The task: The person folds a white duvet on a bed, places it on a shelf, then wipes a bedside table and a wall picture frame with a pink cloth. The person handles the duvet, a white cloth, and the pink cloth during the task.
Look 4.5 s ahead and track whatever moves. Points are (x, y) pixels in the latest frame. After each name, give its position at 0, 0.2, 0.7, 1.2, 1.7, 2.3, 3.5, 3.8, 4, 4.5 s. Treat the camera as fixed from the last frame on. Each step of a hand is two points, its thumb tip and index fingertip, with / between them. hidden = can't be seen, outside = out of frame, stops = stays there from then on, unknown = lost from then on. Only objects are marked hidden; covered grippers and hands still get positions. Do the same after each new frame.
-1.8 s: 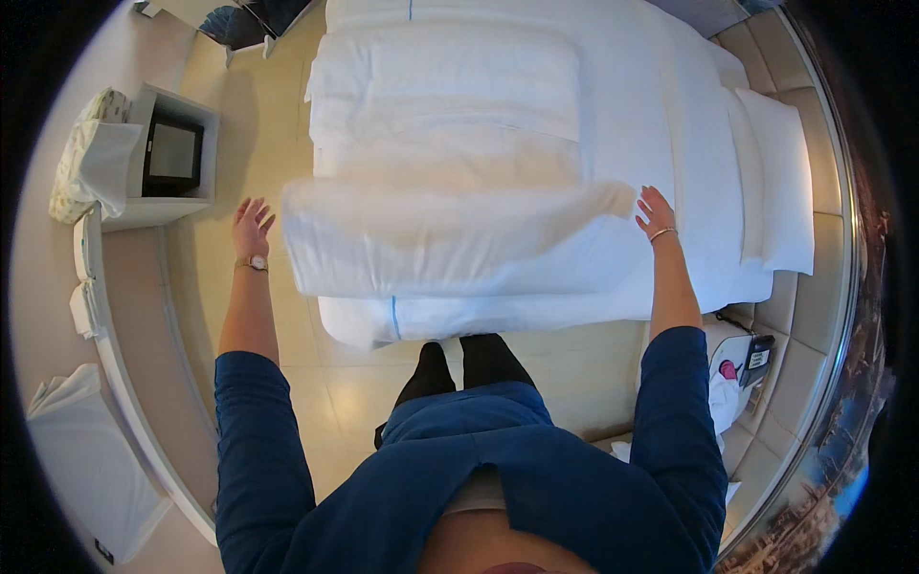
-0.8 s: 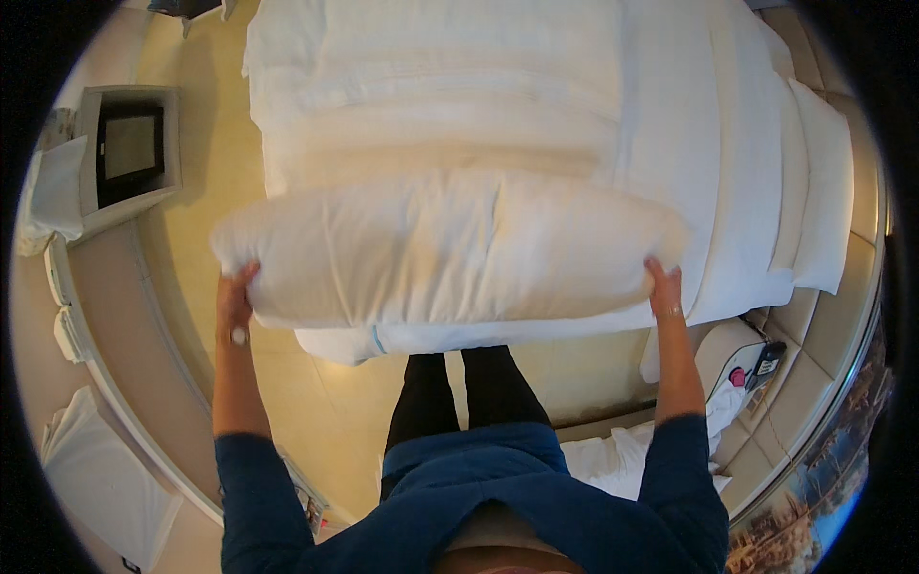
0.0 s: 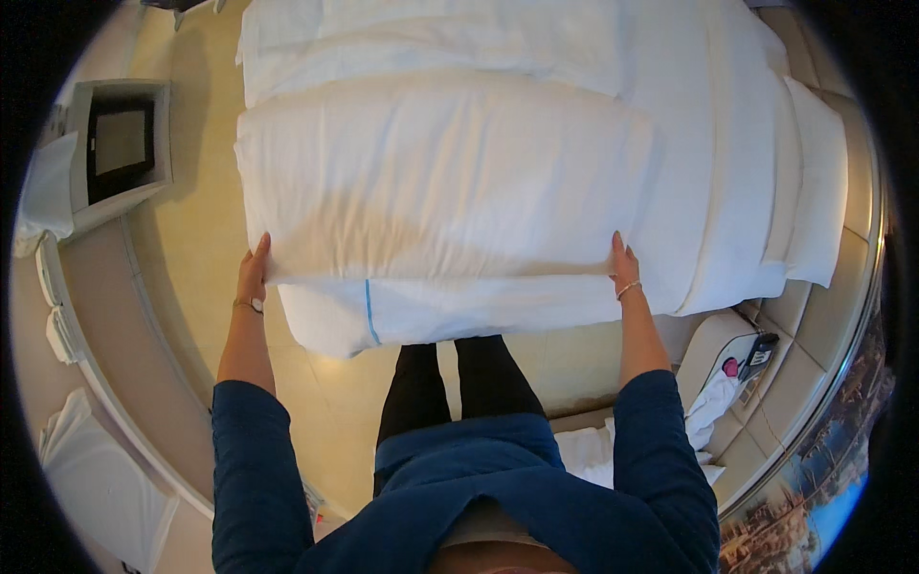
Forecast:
white duvet: (442, 129) (445, 128) (441, 189) (452, 200) (447, 205) (448, 209) (446, 243) (428, 248) (427, 251) (429, 220)
left hand: (266, 236)/(273, 243) (266, 219)/(277, 235) (247, 338)/(255, 333) (297, 305)/(291, 296) (275, 273)/(278, 268) (418, 257)/(414, 220) (287, 328)/(286, 331) (355, 311)/(341, 283) (300, 269)/(297, 250) (251, 249)/(289, 226)
right hand: (615, 231)/(622, 245) (612, 226)/(626, 239) (656, 313)/(658, 308) (620, 272)/(638, 262) (641, 254)/(641, 255) (495, 252)/(494, 222) (616, 315)/(632, 315) (503, 303)/(511, 278) (573, 246)/(594, 219) (569, 228)/(582, 194)

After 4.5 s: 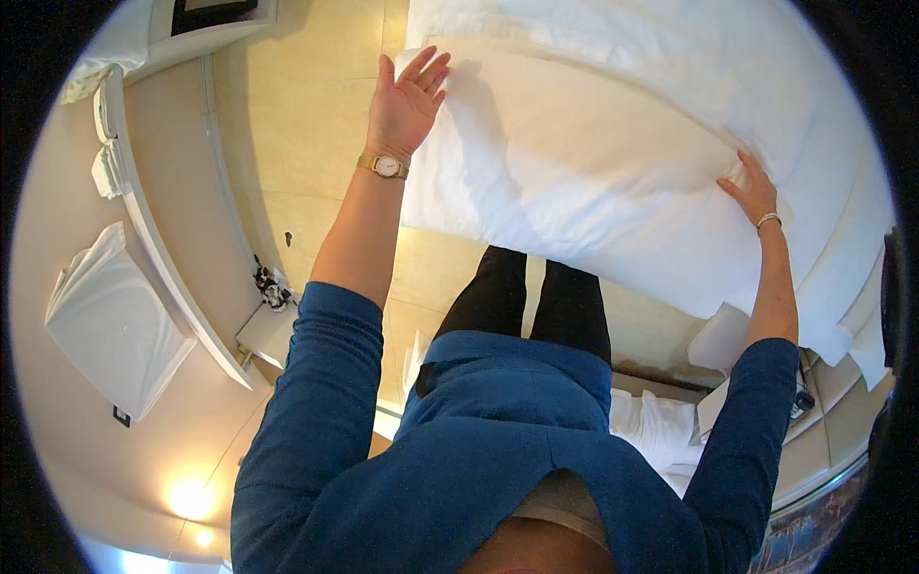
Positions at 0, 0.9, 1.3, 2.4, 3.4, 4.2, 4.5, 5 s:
white duvet: (582, 108) (593, 125) (591, 134) (619, 110) (565, 87) (572, 72) (573, 44) (602, 51)
left hand: (384, 58)/(438, 50) (361, 64)/(378, 76) (377, 177)/(384, 186) (410, 183)/(393, 154) (377, 235)/(379, 201) (272, 220)/(277, 208) (240, 133)/(247, 125) outside
right hand: (724, 179)/(742, 154) (743, 234)/(726, 229) (698, 286)/(697, 294) (689, 237)/(725, 226) (487, 158)/(532, 146) (449, 165)/(479, 149) (438, 161)/(474, 159) (466, 54)/(487, 66)

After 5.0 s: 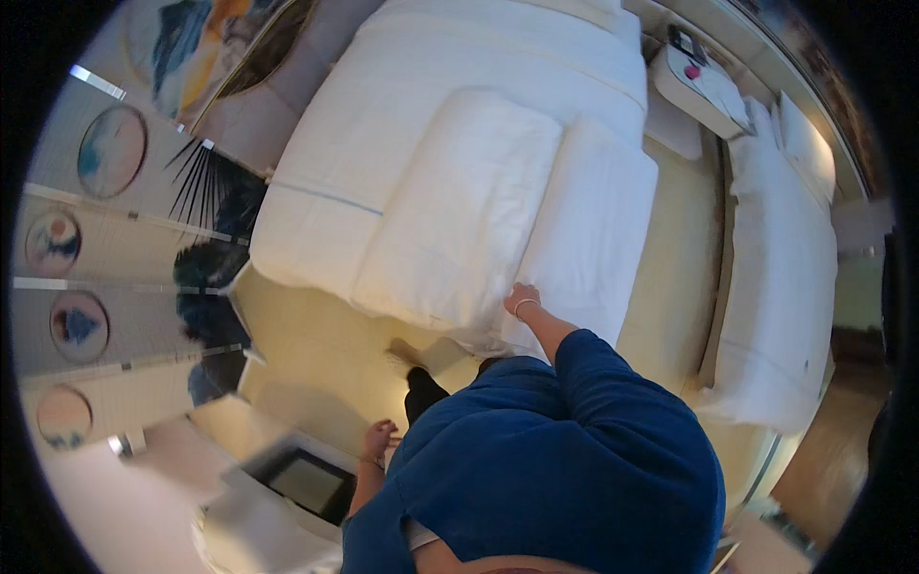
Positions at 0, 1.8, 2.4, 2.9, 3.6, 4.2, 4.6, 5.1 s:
white duvet: (517, 222) (501, 227) (504, 230) (503, 227) (454, 241) (435, 231) (431, 230) (424, 236)
left hand: (392, 422)/(391, 418) (344, 211)/(348, 212) (424, 173)/(422, 181) (440, 150)/(442, 152) (360, 188)/(360, 187) (335, 246)/(341, 251) (328, 252)/(336, 256) (323, 261)/(338, 258)
right hand: (512, 299)/(520, 291) (392, 275)/(385, 294) (384, 280)/(375, 290) (388, 276)/(387, 281) (357, 304)/(358, 308) stops

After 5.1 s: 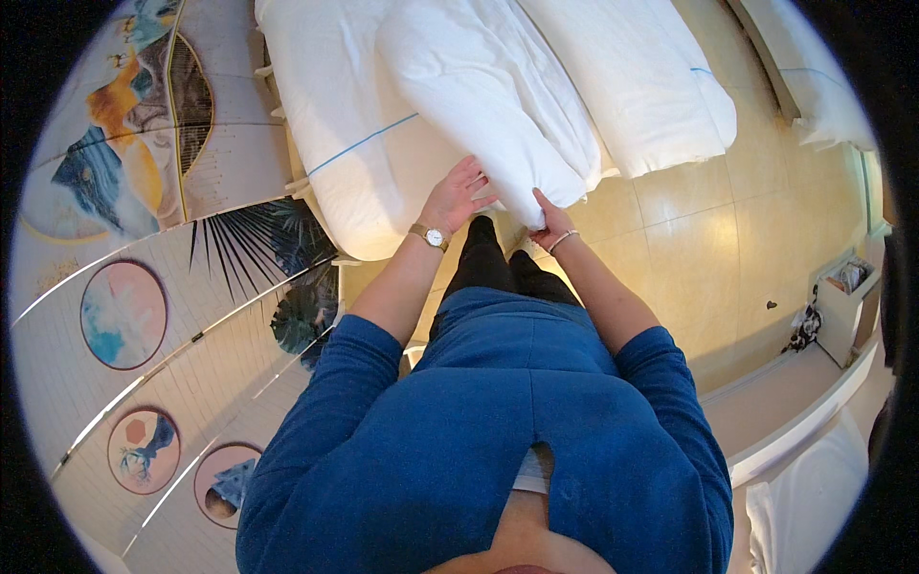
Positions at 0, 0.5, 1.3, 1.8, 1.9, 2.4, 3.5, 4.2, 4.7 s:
white duvet: (543, 79) (540, 70) (529, 66) (480, 35) (498, 46) (511, 77) (490, 61) (493, 73) (497, 96)
left hand: (473, 166)/(479, 156) (451, 152)/(460, 151) (389, 47)/(400, 54) outside (341, 18)/(337, 11) (360, 51)/(364, 18) outside (485, 17)/outside (356, 31)/(346, 35)
right hand: (533, 189)/(531, 195) (531, 197)/(526, 199) (530, 224)/(526, 225) (520, 254)/(529, 250) (482, 259)/(491, 256) (468, 251)/(479, 255) (549, 129)/(567, 107) (540, 107)/(554, 87) (488, 218)/(489, 235)

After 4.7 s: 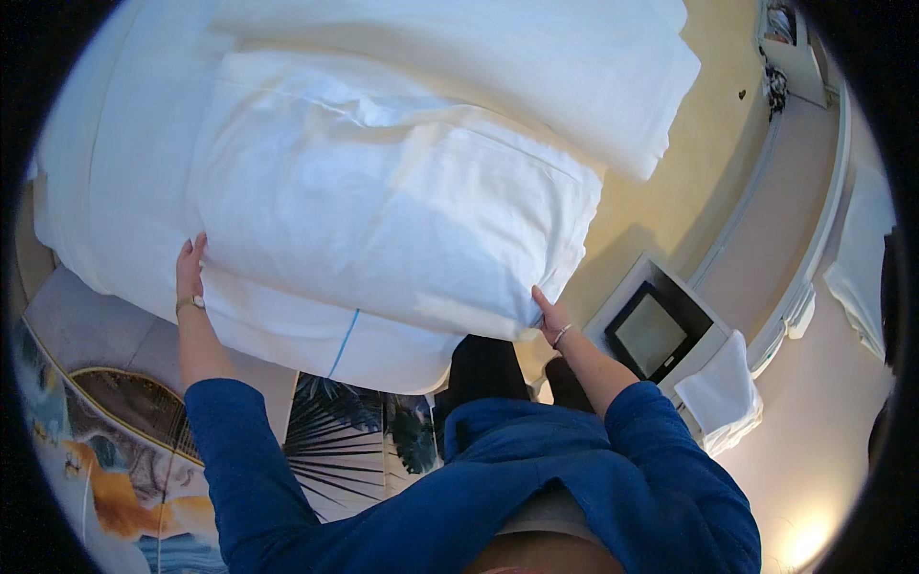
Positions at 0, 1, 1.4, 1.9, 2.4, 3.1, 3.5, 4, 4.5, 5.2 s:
white duvet: (424, 151) (424, 164) (490, 215) (477, 192) (499, 151) (528, 1) outside (517, 13) outside outside
left hand: (199, 233)/(192, 237) (170, 246)/(150, 257) (102, 271)/(103, 279) (136, 279)/(130, 286) (113, 252)/(109, 256) unknown
right hand: (534, 288)/(534, 286) (570, 335)/(561, 332) (671, 366)/(659, 356) (630, 354)/(643, 318) (668, 305)/(667, 275) (684, 48)/(671, 56) (668, 56)/(653, 31) (675, 33)/(672, 27) (683, 59)/(685, 50) (733, 66)/(729, 67)

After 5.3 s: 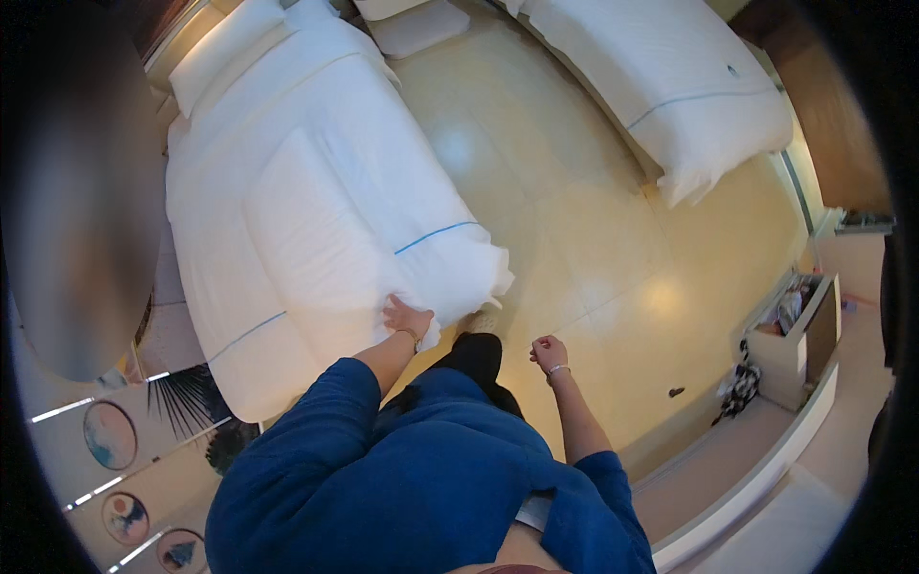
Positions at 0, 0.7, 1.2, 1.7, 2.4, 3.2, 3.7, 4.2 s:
white duvet: (333, 247) (333, 262) (334, 264) (345, 261) (328, 268) (328, 270) (334, 261) (309, 256)
left hand: (433, 312)/(388, 295) (430, 292)/(413, 306) (417, 312)/(413, 333) (426, 353)/(443, 376) (425, 357)/(432, 362) (432, 358)/(441, 354) (433, 333)/(444, 338) (325, 260)/(314, 285)
right hand: (531, 342)/(532, 343) (618, 184)/(617, 188) (507, 109)/(507, 111) (368, 97)/(371, 97) (298, 156)/(311, 154) (298, 157)/(308, 153) (314, 148)/(316, 144) (302, 238)/(284, 247)

